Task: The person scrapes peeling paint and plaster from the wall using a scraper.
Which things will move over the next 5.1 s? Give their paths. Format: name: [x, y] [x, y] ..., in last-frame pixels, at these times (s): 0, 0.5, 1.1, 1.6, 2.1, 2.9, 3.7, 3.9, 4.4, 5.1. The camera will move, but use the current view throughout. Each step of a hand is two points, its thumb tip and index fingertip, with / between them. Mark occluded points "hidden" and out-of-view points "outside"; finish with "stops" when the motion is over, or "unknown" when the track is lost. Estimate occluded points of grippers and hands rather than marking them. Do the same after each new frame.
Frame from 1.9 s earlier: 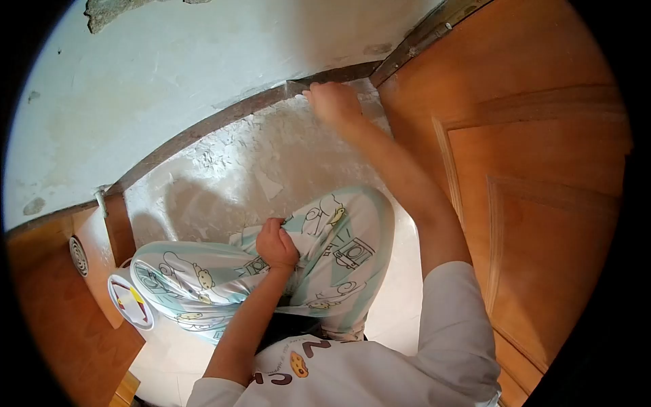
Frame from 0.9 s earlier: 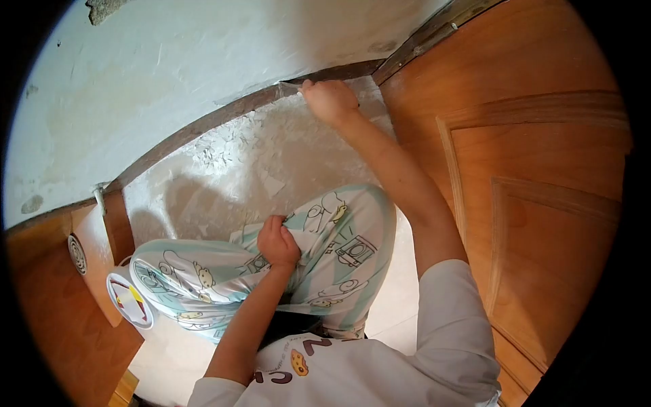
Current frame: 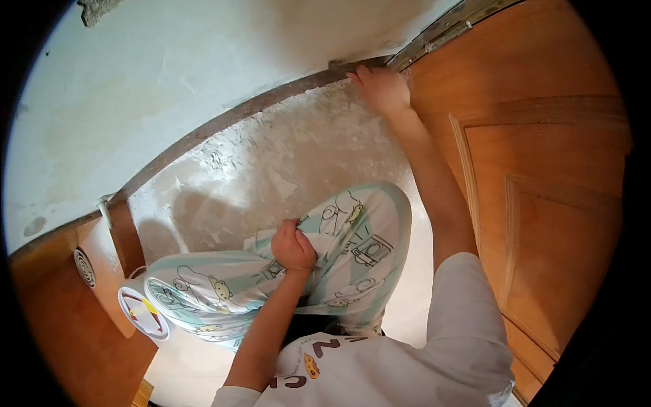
metal scraper with blue handle: [351, 69] [337, 76] [329, 79] [241, 144] [396, 121] [413, 196] [395, 186] [401, 184] [484, 163] hidden
right hand: [349, 76]/[365, 78] [338, 82]/[351, 86] [331, 88]/[342, 89] [258, 148]/[258, 143] [403, 136]/[403, 125] [419, 199]/[427, 192] [409, 189]/[417, 189] [414, 192]/[423, 191] [491, 166]/[493, 161] unknown

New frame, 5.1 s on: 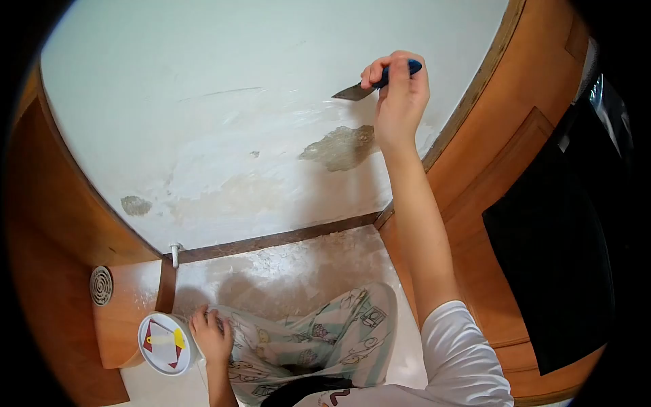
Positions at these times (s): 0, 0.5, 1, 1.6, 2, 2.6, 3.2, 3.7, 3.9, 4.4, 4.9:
metal scraper with blue handle: [374, 82] [345, 94] [340, 94] [327, 117] [356, 98] [343, 95] [324, 99] [385, 87] [402, 88] [411, 70] [346, 98]
left hand: [223, 321]/[215, 313] [221, 316]/[215, 311] [222, 315]/[216, 311] [222, 315]/[216, 311] [223, 314]/[218, 310] [224, 312]/[219, 309] [224, 312]/[218, 308] [221, 312]/[215, 308] [221, 311]/[215, 307] [227, 310]/[210, 296] [225, 310]/[210, 295]
right hand: [394, 56]/[387, 60] [387, 61]/[362, 84] [395, 65]/[370, 86] [365, 75]/[347, 95] [407, 73]/[376, 89] [397, 66]/[369, 85] [374, 58]/[344, 82] [412, 73]/[378, 88] [414, 63]/[379, 78] [422, 49]/[392, 65] [403, 57]/[377, 74]

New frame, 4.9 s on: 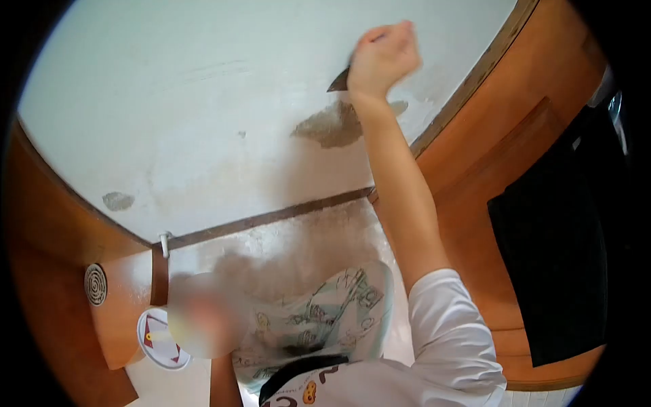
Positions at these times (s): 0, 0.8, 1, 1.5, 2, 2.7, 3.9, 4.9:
metal scraper with blue handle: [348, 71] [313, 33] [264, 52] [251, 65] [283, 89] [397, 237] [387, 252] [394, 229]
left hand: [221, 300]/[204, 286] [219, 304]/[204, 293] [219, 303]/[204, 292] [222, 298]/[201, 288] [223, 302]/[204, 291] [221, 311]/[212, 299] [325, 319]/[317, 300] [333, 318]/[322, 291]
right hand: [418, 28]/[386, 46] outside/[366, 23] outside/[294, 17] outside/[267, 24] [338, 23]/[310, 55] [394, 235]/[399, 234] [382, 249]/[387, 250] [402, 234]/[404, 229]

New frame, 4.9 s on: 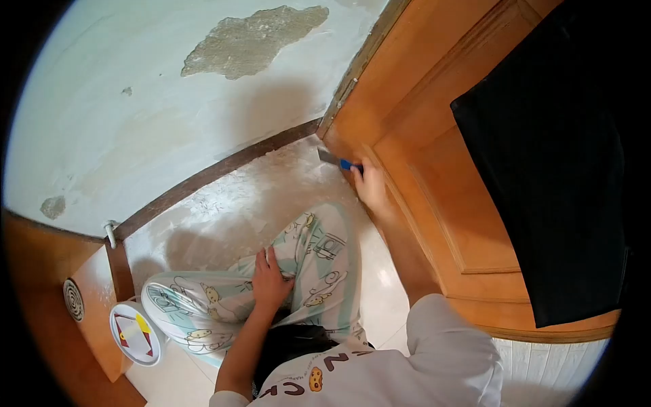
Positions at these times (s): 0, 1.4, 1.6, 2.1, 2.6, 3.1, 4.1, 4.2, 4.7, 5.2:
metal scraper with blue handle: [343, 163] [329, 91] [314, 109] [342, 95] [341, 88] [317, 106] [332, 104] [328, 101] [313, 100] [315, 101]
right hand: [354, 167]/[355, 161] [340, 92]/[341, 92] [325, 113]/[327, 111] [351, 97]/[352, 95] [352, 89]/[354, 89] [323, 102]/[324, 99] [341, 108]/[342, 105] [338, 101]/[338, 98] [324, 96]/[323, 93] [327, 100]/[327, 97]

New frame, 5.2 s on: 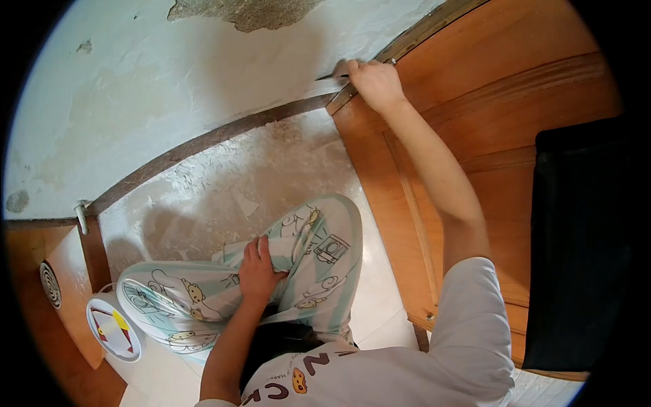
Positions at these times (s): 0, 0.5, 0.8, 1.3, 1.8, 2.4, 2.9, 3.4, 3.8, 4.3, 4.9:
metal scraper with blue handle: [343, 74] [342, 78] [345, 80] [343, 104] [351, 113] [342, 91] [342, 90] [339, 111] [340, 99] [326, 112] [328, 91]
right hand: [358, 76]/[359, 72] [354, 78]/[354, 75] [359, 79]/[360, 78] [348, 111]/[358, 111] [356, 110]/[351, 106] [347, 89]/[349, 93] [342, 95]/[344, 93] [344, 112]/[341, 115] [348, 93]/[344, 97] [334, 112]/[332, 113] [335, 81]/[333, 86]

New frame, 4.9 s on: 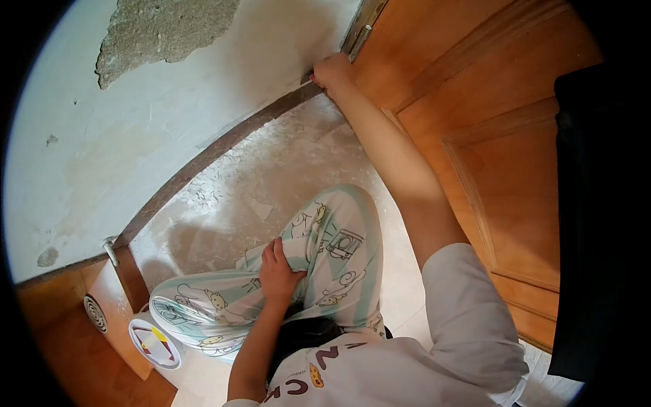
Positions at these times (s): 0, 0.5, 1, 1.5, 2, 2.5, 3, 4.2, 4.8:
metal scraper with blue handle: [312, 77] [319, 98] [308, 83] [289, 117] [287, 103] [269, 129] [276, 112] [257, 110] [254, 109]
right hand: [317, 65]/[316, 70] [324, 93]/[321, 94] [314, 78]/[312, 80] [296, 112]/[299, 117] [292, 98]/[289, 99] [278, 126]/[276, 132] [281, 108]/[278, 109] [261, 103]/[259, 109] [254, 112]/[255, 117]

